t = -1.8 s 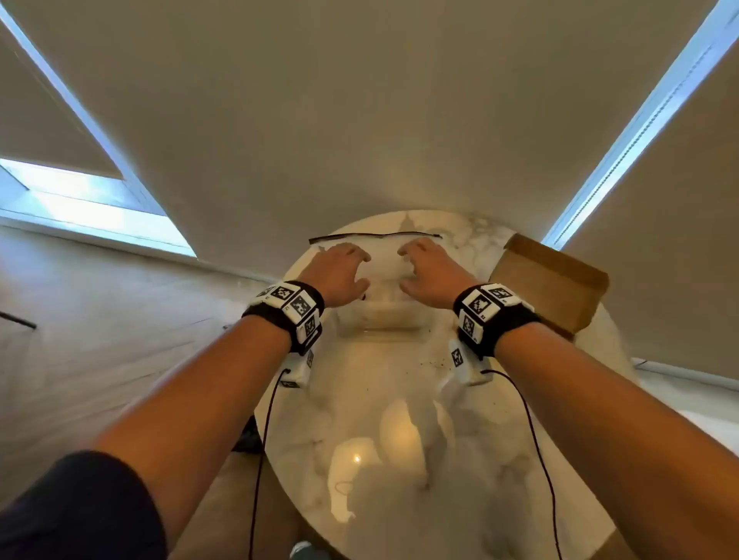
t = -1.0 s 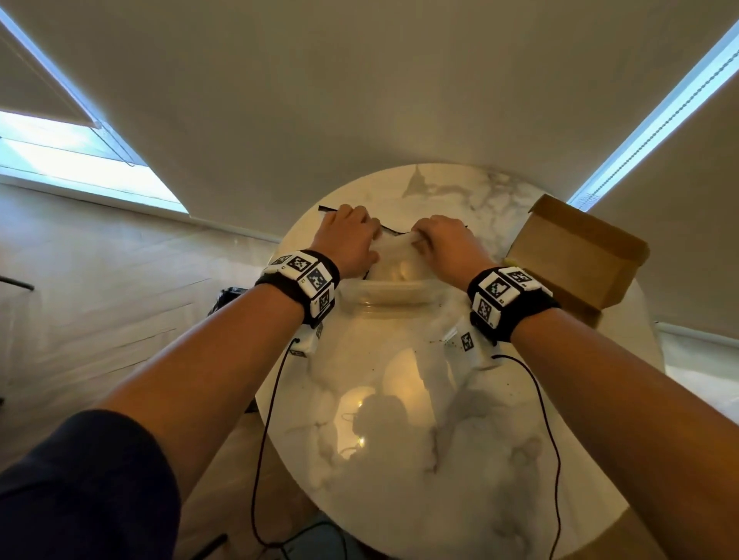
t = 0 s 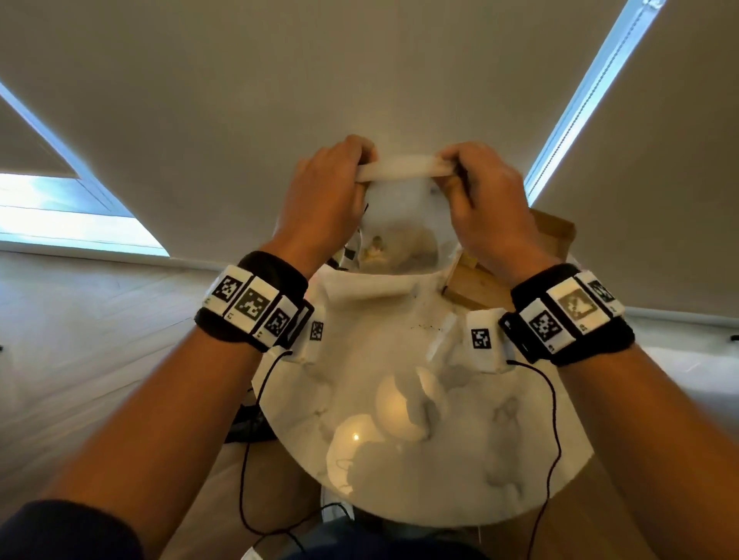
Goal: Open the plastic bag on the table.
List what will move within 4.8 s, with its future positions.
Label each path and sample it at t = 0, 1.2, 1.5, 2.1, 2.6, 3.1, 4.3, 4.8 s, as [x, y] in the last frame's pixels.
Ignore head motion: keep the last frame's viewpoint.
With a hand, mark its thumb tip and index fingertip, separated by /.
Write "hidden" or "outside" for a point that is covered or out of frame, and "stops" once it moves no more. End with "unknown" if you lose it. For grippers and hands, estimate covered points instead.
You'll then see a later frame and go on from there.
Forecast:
translucent plastic zip bag with black lettering: [398, 225] [403, 371] [406, 368] [440, 380] [449, 382] [442, 368] [408, 372] [411, 377]
left hand: [363, 174]/[373, 167] [382, 314]/[379, 313] [372, 310]/[371, 306] [461, 322]/[459, 319] [481, 321]/[476, 316] [413, 308]/[409, 304] [353, 321]/[351, 319] [394, 316]/[384, 326]
right hand: [442, 173]/[438, 167] [475, 344]/[477, 334] [483, 323]/[488, 312] [488, 322]/[480, 316] [491, 323]/[487, 324] [531, 307]/[527, 314] [449, 316]/[446, 311] [448, 321]/[446, 318]

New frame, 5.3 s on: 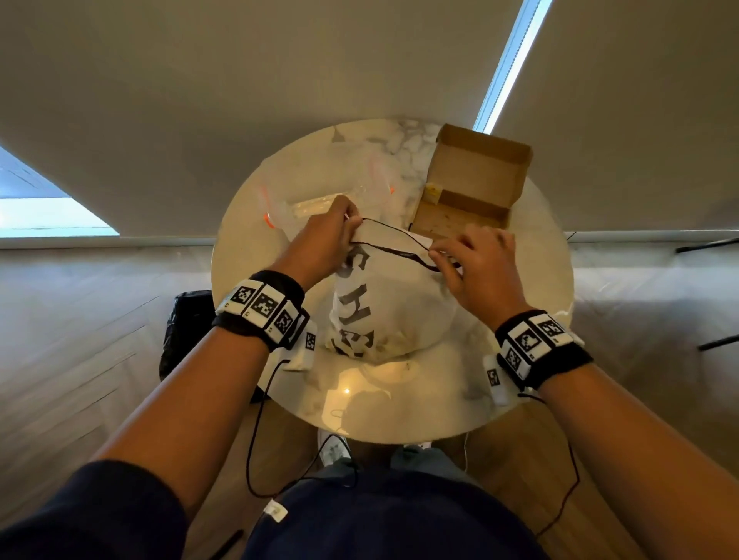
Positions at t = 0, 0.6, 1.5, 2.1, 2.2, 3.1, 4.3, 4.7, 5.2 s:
translucent plastic zip bag with black lettering: [390, 300] [393, 298] [387, 307] [394, 315] [394, 314] [401, 306] [412, 308] [411, 317] [411, 315]
left hand: [358, 216]/[356, 220] [354, 259]/[375, 230] [371, 257]/[403, 272] [355, 282]/[368, 287] [353, 266]/[371, 277] [379, 272]/[369, 282] [397, 319]/[384, 296] [371, 296]/[376, 292] [366, 309]/[378, 307]
right hand: [435, 253]/[435, 249] [449, 261]/[438, 223] [422, 302]/[425, 305] [434, 291]/[426, 294] [431, 292]/[423, 306] [435, 291]/[433, 287] [426, 308]/[438, 279] [432, 307]/[424, 303] [431, 320]/[449, 273]

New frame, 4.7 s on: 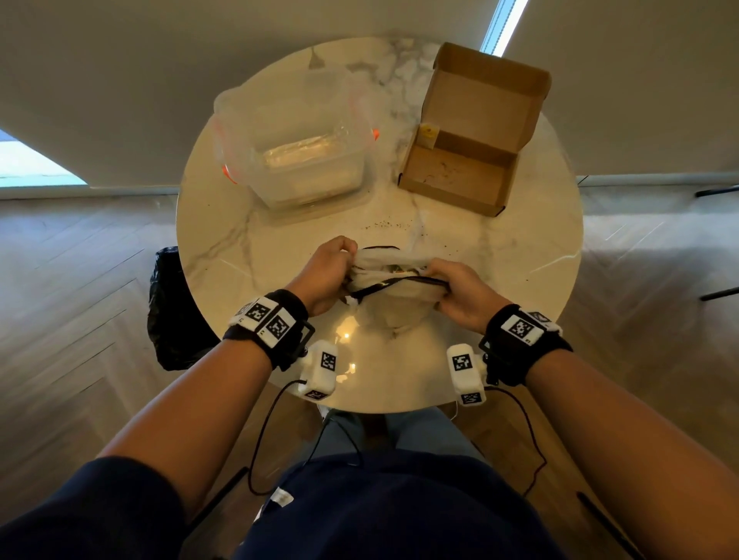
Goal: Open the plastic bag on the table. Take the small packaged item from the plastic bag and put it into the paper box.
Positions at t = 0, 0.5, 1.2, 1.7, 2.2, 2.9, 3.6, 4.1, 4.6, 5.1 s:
translucent plastic zip bag with black lettering: [396, 286] [397, 282] [388, 287] [389, 287] [389, 287] [392, 287] [388, 284] [386, 292] [383, 295] [378, 306]
left hand: [351, 263]/[356, 259] [348, 276]/[360, 274] [371, 268]/[359, 267] [371, 269]/[343, 249] [353, 303]/[343, 268] [340, 257]/[340, 275] [339, 270]/[355, 278] [363, 283]/[353, 258] [357, 255]/[366, 274] [374, 247]/[357, 275]
right hand: [420, 275]/[411, 271] [420, 288]/[441, 234] [409, 265]/[412, 286] [428, 270]/[442, 267] [430, 299]/[428, 276] [455, 273]/[451, 271] [443, 283]/[432, 280] [424, 288]/[431, 276] [428, 265]/[423, 272] [398, 293]/[402, 268]

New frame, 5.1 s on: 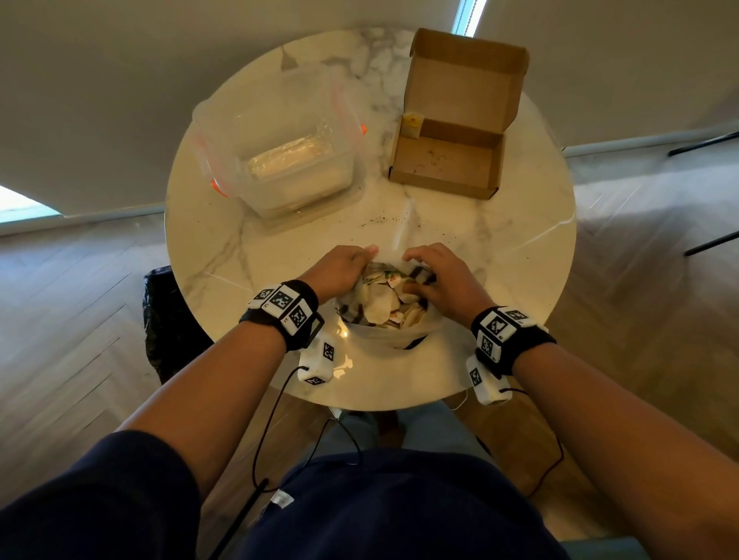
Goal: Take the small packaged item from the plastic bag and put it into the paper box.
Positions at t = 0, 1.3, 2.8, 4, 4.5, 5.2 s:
translucent plastic zip bag with black lettering: [387, 303] [389, 308] [411, 244] [402, 250] [408, 247] [408, 247]
small tea bag with green tag: hidden [422, 250] [422, 250] hidden [422, 200] [427, 199]
left hand: [376, 244]/[362, 274] [372, 329]/[364, 282] [389, 237]/[380, 206] [390, 213]/[396, 207] [384, 230]/[399, 212] [393, 205]/[399, 204]
right hand: [406, 287]/[406, 262] [407, 326]/[427, 274] [449, 235]/[451, 212] [415, 229]/[413, 198] [430, 194]/[434, 211] [440, 186]/[436, 194]

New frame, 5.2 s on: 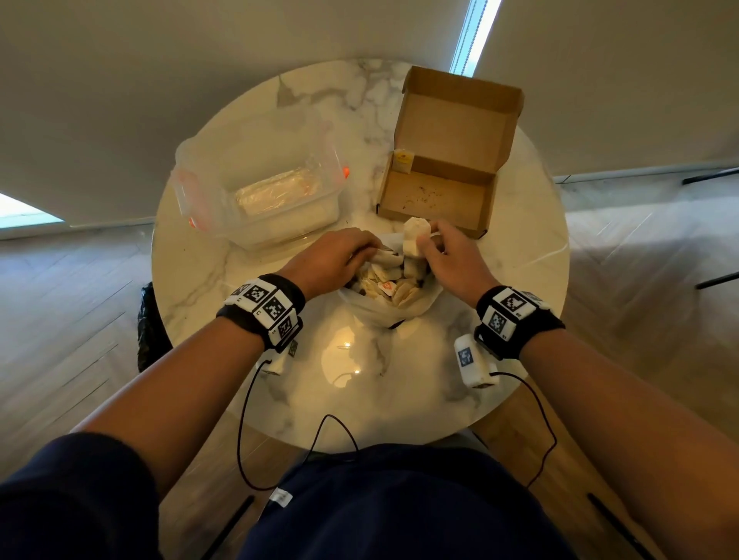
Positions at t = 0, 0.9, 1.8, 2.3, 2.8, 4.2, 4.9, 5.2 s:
small tea bag with green tag: [416, 236] [400, 256] [413, 215] [422, 198] [413, 215] [407, 195] [400, 187] [401, 187]
left hand: [372, 250]/[380, 247] [380, 271]/[388, 266] [395, 194]/[394, 197] [388, 237]/[403, 237] [391, 233]/[395, 224] [400, 231]/[409, 230] [398, 239]/[408, 239] [395, 236]/[401, 232]
right hand: [421, 233]/[418, 239] [404, 256]/[406, 261] [423, 216]/[418, 216] [429, 197]/[428, 199] [420, 215]/[419, 219] [413, 188]/[411, 189] [408, 182]/[413, 185] [415, 187]/[416, 187]

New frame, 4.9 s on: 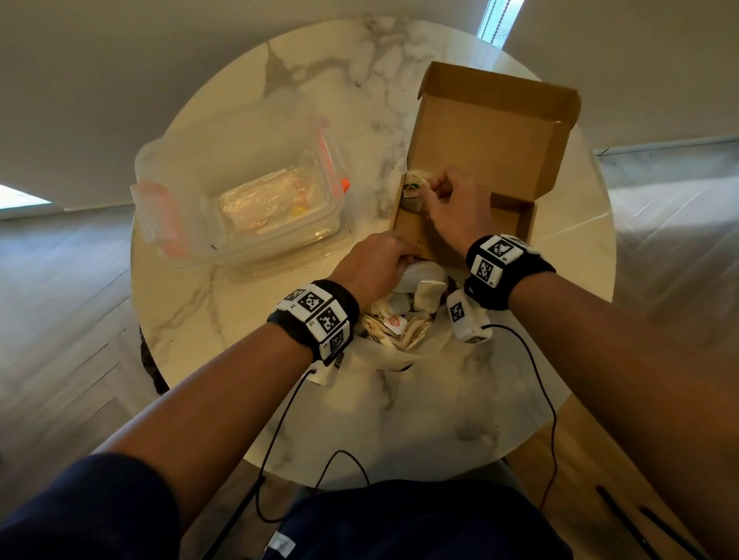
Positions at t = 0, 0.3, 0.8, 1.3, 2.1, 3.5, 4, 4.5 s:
small beige tea bag: [428, 296] [428, 296] [428, 296] [437, 291] [431, 292] [453, 233] [441, 231] [427, 261]
left hand: [409, 256]/[422, 254] [406, 255]/[413, 248] [428, 291]/[424, 285] [419, 314]/[409, 304] [402, 335]/[412, 324] [420, 255]/[419, 239] [417, 277]/[419, 268] [414, 251]/[410, 237]
right hand: [423, 185]/[429, 189] [432, 196]/[433, 194] [450, 281]/[433, 265] [439, 289]/[448, 302] [435, 294]/[441, 304] [457, 230]/[455, 238] [445, 228]/[451, 241] [430, 265]/[427, 259]

